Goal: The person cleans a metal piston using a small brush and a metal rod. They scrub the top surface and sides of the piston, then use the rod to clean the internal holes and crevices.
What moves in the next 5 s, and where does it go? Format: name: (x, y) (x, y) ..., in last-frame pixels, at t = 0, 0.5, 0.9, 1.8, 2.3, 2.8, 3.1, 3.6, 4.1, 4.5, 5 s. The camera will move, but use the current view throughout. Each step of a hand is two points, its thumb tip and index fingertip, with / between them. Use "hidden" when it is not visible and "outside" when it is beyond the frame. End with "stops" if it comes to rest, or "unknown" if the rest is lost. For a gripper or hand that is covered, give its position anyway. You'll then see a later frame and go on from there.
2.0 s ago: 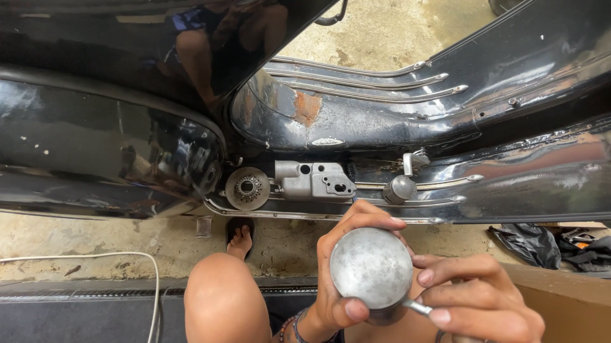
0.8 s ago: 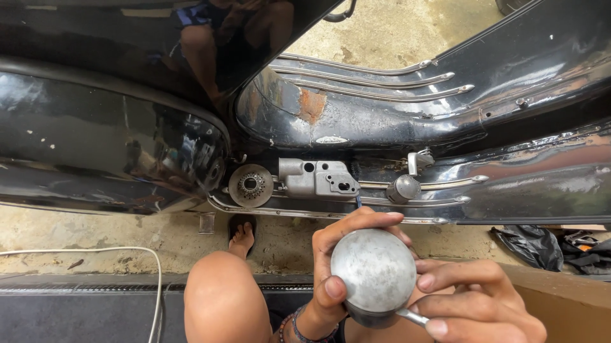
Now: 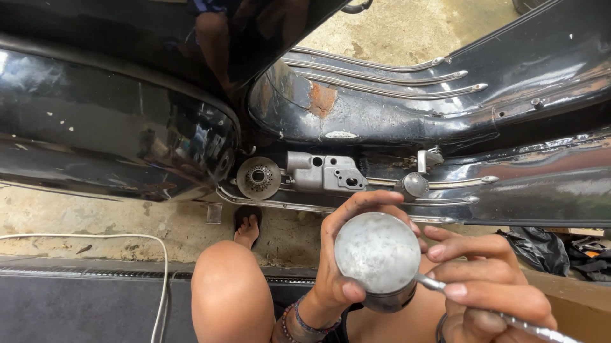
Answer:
metal piston: (378, 260) (377, 258) (392, 265) (383, 260) (387, 270) (374, 257) (372, 261) (374, 266) (380, 270) (376, 262) (382, 258)
flat-tipped twisted metal rod: (501, 316) (453, 318) (485, 324) (471, 321) (507, 320) (470, 322) (448, 323) (480, 324) (493, 326) (476, 325) (459, 321)
left hand: (358, 295)/(398, 202) (345, 276)/(402, 208) (352, 286)/(412, 204) (348, 282)/(403, 207) (349, 285)/(410, 214) (334, 260)/(404, 205) (330, 263)/(400, 207) (329, 269)/(406, 212) (336, 266)/(412, 214) (340, 257)/(411, 214) (365, 297)/(406, 208)
right hand: (482, 301)/(457, 290) (459, 312)/(442, 304) (497, 327)/(469, 310) (482, 312)/(456, 304) (497, 307)/(470, 302) (466, 308)/(437, 300) (456, 315)/(429, 304) (476, 318)/(441, 301) (479, 319)/(445, 303) (464, 318)/(434, 301) (464, 313)/(436, 304)

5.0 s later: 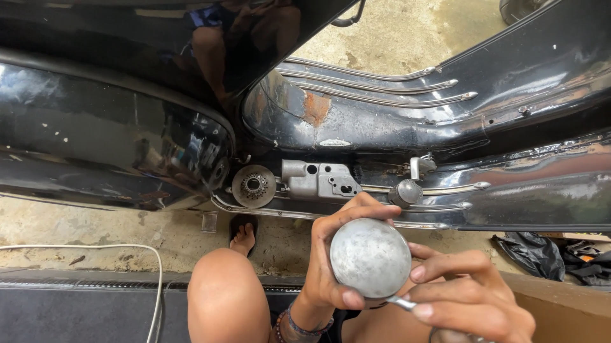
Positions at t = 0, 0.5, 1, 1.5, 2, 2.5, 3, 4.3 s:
metal piston: (370, 262) (372, 265) (370, 267) (374, 269) (367, 267) (369, 277) stops
flat-tipped twisted metal rod: (447, 324) (487, 316) (449, 317) (445, 317) (440, 307) (442, 305) (438, 307) (476, 297)
left hand: (353, 300)/(395, 213) (335, 265)/(398, 206) (325, 260)/(403, 211) (326, 247)/(411, 215) (345, 274)/(394, 213) (335, 267)/(408, 230) (338, 271)/(403, 233) (335, 267)/(392, 228)
right hand: (452, 316)/(426, 307) (484, 310)/(451, 295) (457, 315)/(437, 309) (450, 315)/(443, 304) (423, 303)/(416, 283) (441, 309)/(425, 284) (439, 311)/(423, 290) (462, 289)/(427, 280)

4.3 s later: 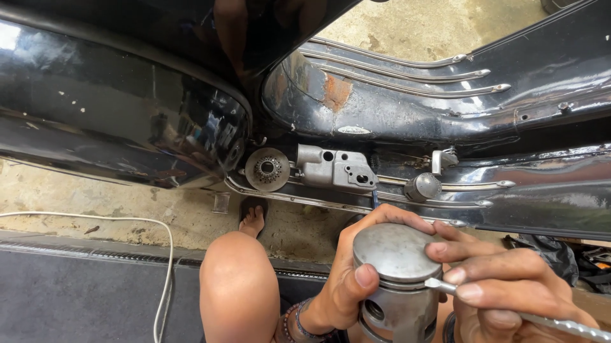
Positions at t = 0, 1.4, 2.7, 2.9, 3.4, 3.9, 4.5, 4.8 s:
metal piston: (397, 280) (393, 253) (400, 266) (398, 274) (397, 272) (401, 280) (398, 264) (394, 254)
flat-tipped twisted metal rod: (520, 313) (533, 276) (523, 317) (536, 305) (525, 323) (542, 311) (541, 322) (542, 293)
left hand: (370, 271)/(426, 229) (374, 264)/(421, 194) (383, 287)/(428, 221) (369, 291)/(434, 233) (372, 293)/(435, 230) (375, 325)/(420, 212) (367, 298)/(416, 213) (368, 278)/(416, 211)
right hand: (505, 304)/(461, 288) (503, 268)/(471, 245) (511, 307)/(475, 287) (514, 291)/(480, 272) (515, 318)/(476, 293) (520, 296)/(485, 275) (531, 321)/(487, 291) (521, 291)/(476, 270)

